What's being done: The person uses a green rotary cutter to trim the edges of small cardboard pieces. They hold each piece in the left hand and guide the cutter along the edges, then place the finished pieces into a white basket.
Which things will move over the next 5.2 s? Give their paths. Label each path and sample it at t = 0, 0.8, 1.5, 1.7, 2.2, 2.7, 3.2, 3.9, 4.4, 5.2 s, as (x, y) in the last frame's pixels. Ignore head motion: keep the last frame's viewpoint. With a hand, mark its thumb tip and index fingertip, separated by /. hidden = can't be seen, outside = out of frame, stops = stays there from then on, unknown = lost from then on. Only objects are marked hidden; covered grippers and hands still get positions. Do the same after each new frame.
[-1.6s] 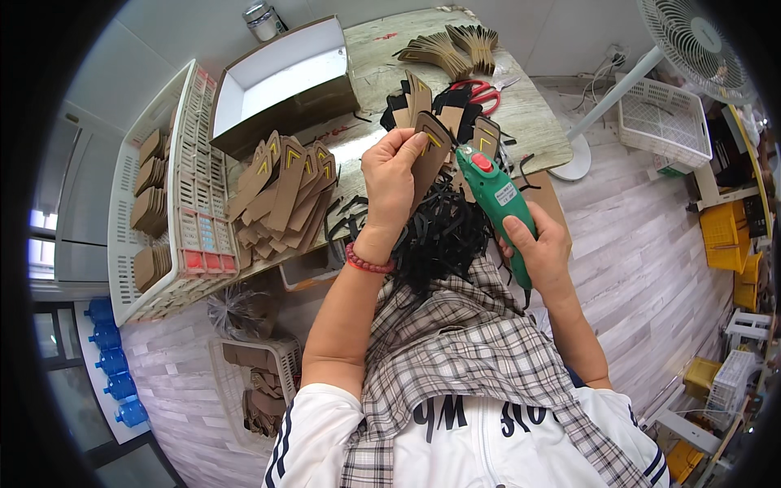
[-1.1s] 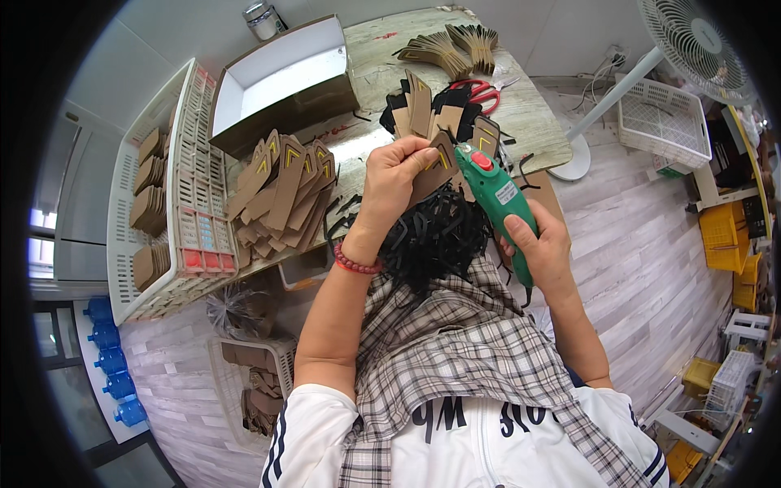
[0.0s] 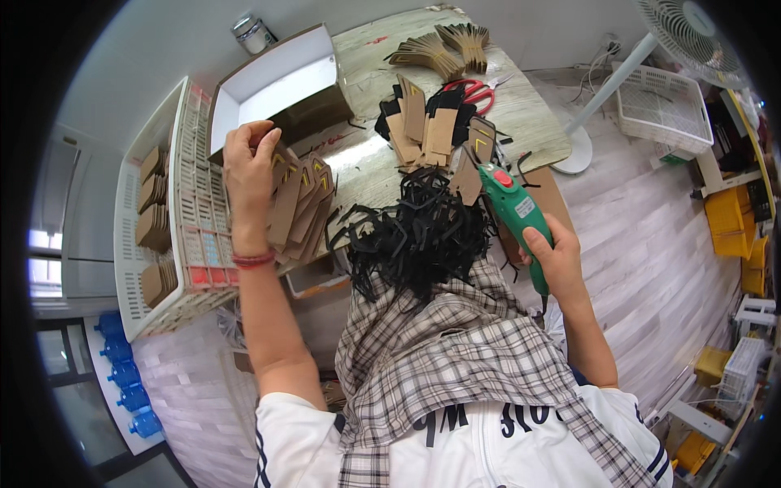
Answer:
green electric cutter: (519, 213) (523, 208) (495, 202) (496, 201) (496, 206) (494, 204) (492, 204) (485, 201) (485, 200) (529, 207)
brown cardboard strip with yellow chevron: (276, 168) (260, 187) (260, 187) (260, 187) (260, 187) (260, 187) (260, 187) (260, 187) (260, 187) hidden
brown cardboard strip with yellow chevron: (467, 174) (447, 145) (439, 169) (445, 178) (421, 175) (425, 183) (405, 176) (411, 181) (413, 184) (257, 182)
left hand: (284, 130)/(281, 124) (436, 119)/(443, 121) (424, 137)/(422, 139) (431, 148)/(430, 149) (418, 150)/(427, 152) (427, 162)/(431, 170) (410, 158)/(413, 162) (407, 151)/(414, 150) (410, 151)/(417, 150) (426, 151)/(414, 152)
right hand: (524, 230)/(521, 226) (527, 224)/(524, 222) (499, 222)/(500, 219) (500, 220)/(501, 219) (503, 226)/(502, 224) (501, 226)/(501, 223) (498, 225)/(499, 220) (489, 224)/(492, 219) (490, 222)/(491, 218) (534, 219)/(532, 228)

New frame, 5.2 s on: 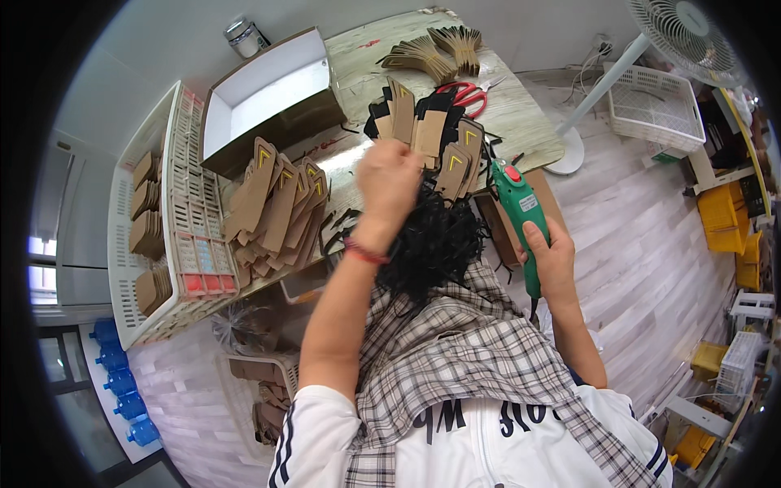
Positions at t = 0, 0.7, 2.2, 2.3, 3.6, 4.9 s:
green electric cutter: (522, 210) (493, 210) (478, 206) (478, 206) (527, 215) (478, 210)
brown cardboard strip with yellow chevron: (451, 172) (402, 154) (401, 167) (404, 169) (253, 186) (253, 186)
brown cardboard strip with yellow chevron: hidden hidden hidden hidden (454, 158) (426, 183)
left hand: (419, 155)/(406, 156) (390, 138)/(392, 135) (393, 149)/(400, 146) (397, 151)/(404, 149) (451, 162)/(441, 156) (405, 157)/(406, 152)
right hand: (528, 221)/(526, 230) (496, 228)/(497, 224) (484, 227)/(484, 220) (484, 226)/(484, 220) (534, 228)/(528, 231) (481, 228)/(485, 222)

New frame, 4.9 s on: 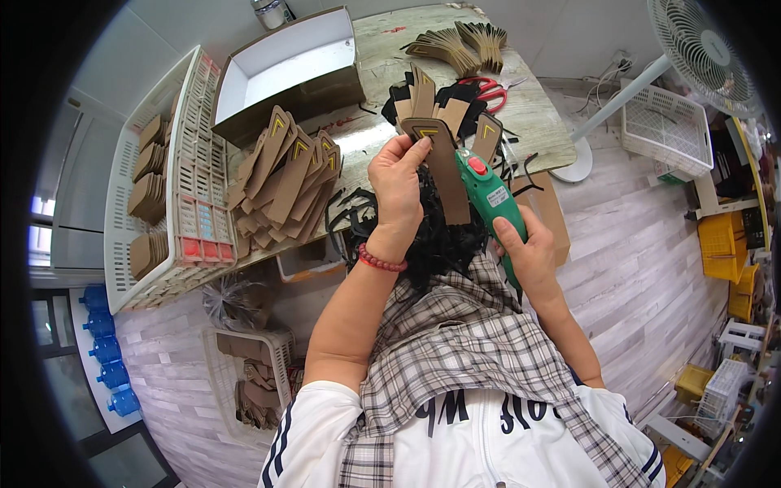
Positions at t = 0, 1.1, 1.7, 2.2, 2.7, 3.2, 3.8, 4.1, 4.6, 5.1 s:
green electric cutter: (493, 201) (496, 203) (494, 204) (493, 206) (501, 205) (500, 208) (503, 204) (510, 207) (520, 217) (501, 230)
brown cardboard strip with yellow chevron: (444, 168) (425, 170) (429, 174) (441, 174) (434, 181) (434, 165) (440, 181) (413, 157) (445, 135) (402, 134)
left hand: (426, 140)/(427, 135) (420, 141)/(424, 136) (417, 141)/(425, 137) (419, 140)/(426, 137) (427, 147)/(434, 143) (427, 148)/(430, 141) (438, 167)/(436, 157) (381, 137)/(377, 135) (416, 171)/(420, 169) (424, 174)/(425, 169)
right hand: (495, 219)/(497, 214) (500, 223)/(500, 215) (496, 225)/(497, 215) (493, 227)/(496, 216) (503, 225)/(503, 215) (504, 229)/(505, 223) (508, 223)/(508, 219) (511, 226)/(512, 221) (524, 234)/(519, 237) (504, 251)/(507, 242)

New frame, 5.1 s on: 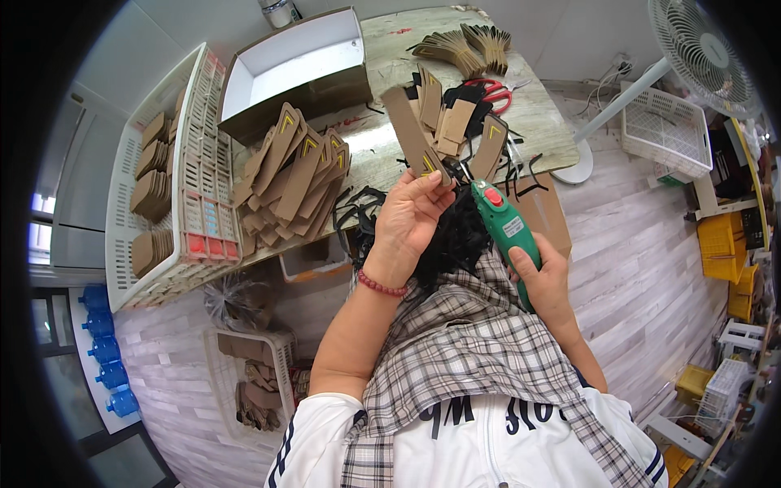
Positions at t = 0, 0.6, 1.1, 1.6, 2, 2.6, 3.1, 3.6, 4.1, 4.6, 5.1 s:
green electric cutter: (508, 229) (500, 232) (501, 231) (502, 233) (502, 234) (501, 233) (503, 229) (498, 223) (522, 216) (549, 223) (510, 195)
brown cardboard strip with yellow chevron: (411, 134) (385, 135) (398, 135) (396, 134) (397, 134) (399, 135) (408, 140) (415, 146) (298, 137) (275, 141) (275, 141)
brown cardboard strip with yellow chevron: (488, 148) (488, 148) (488, 148) (488, 148) (488, 148) (488, 148) (488, 148) (488, 148) (488, 148) (499, 133) (471, 128)
right hand: (511, 250)/(513, 242) (504, 254)/(508, 242) (508, 253)/(511, 242) (509, 256)/(512, 244) (510, 255)/(513, 245) (509, 255)/(512, 245) (510, 253)/(513, 242) (507, 244)/(508, 235) (527, 235)/(525, 230) (552, 236)/(547, 238) (513, 212)/(513, 212)

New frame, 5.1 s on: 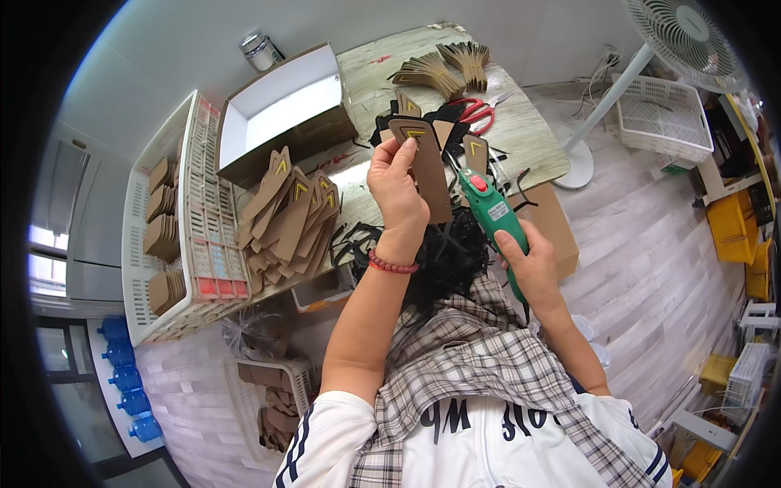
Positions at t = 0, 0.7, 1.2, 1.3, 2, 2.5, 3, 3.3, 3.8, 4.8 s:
green electric cutter: (494, 216) (496, 215) (497, 221) (497, 223) (497, 224) (496, 223) (508, 218) (501, 231) (488, 236) (492, 240)
brown cardboard strip with yellow chevron: (426, 168) (444, 198) (424, 193) (423, 192) (429, 204) (413, 198) (403, 148) (387, 190) (375, 181) (390, 165)
left hand: (410, 141)/(407, 138) (427, 168)/(425, 167) (419, 168)/(420, 162) (417, 168)/(419, 161) (431, 183)/(435, 180) (422, 184)/(422, 180) (373, 145)/(374, 142) (405, 192)/(409, 193) (415, 187)/(417, 184) (427, 197)/(429, 198)
right hand: (497, 233)/(500, 232) (499, 234)/(500, 232) (501, 241)/(503, 241) (501, 242)/(503, 242) (502, 243)/(503, 241) (502, 243)/(503, 238) (514, 236)/(510, 235) (504, 252)/(505, 246) (492, 259)/(497, 249) (500, 261)/(504, 252)

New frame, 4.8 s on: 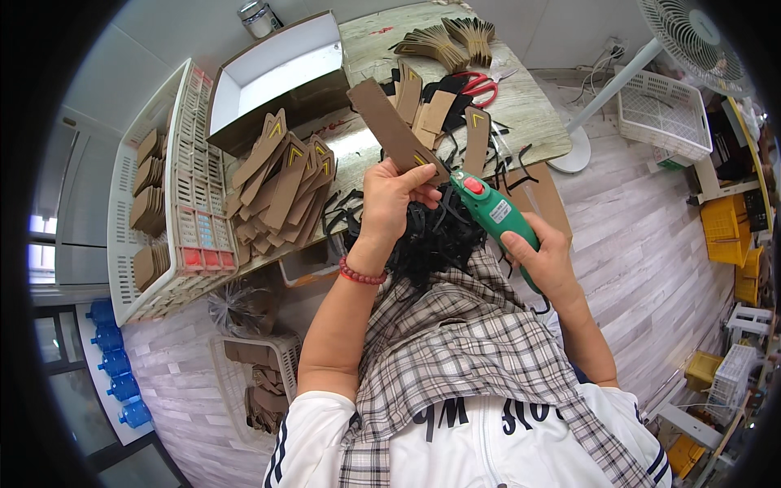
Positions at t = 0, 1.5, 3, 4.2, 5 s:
green electric cutter: (495, 213) (537, 214) (514, 207) (519, 203) (520, 200)
brown cardboard strip with yellow chevron: (393, 129) (252, 157) stops
brown cardboard strip with yellow chevron: (476, 140) (483, 134) (467, 156) (463, 158) (468, 167)
left hand: (430, 165)/(431, 166) (471, 134)/(456, 119) (440, 125)/(438, 124) (452, 138)/(452, 134) (460, 150)/(462, 147)
right hand: (504, 236)/(507, 228) (543, 229)/(538, 227) (515, 226)/(516, 222) (523, 221)/(519, 219) (524, 219)/(522, 219)

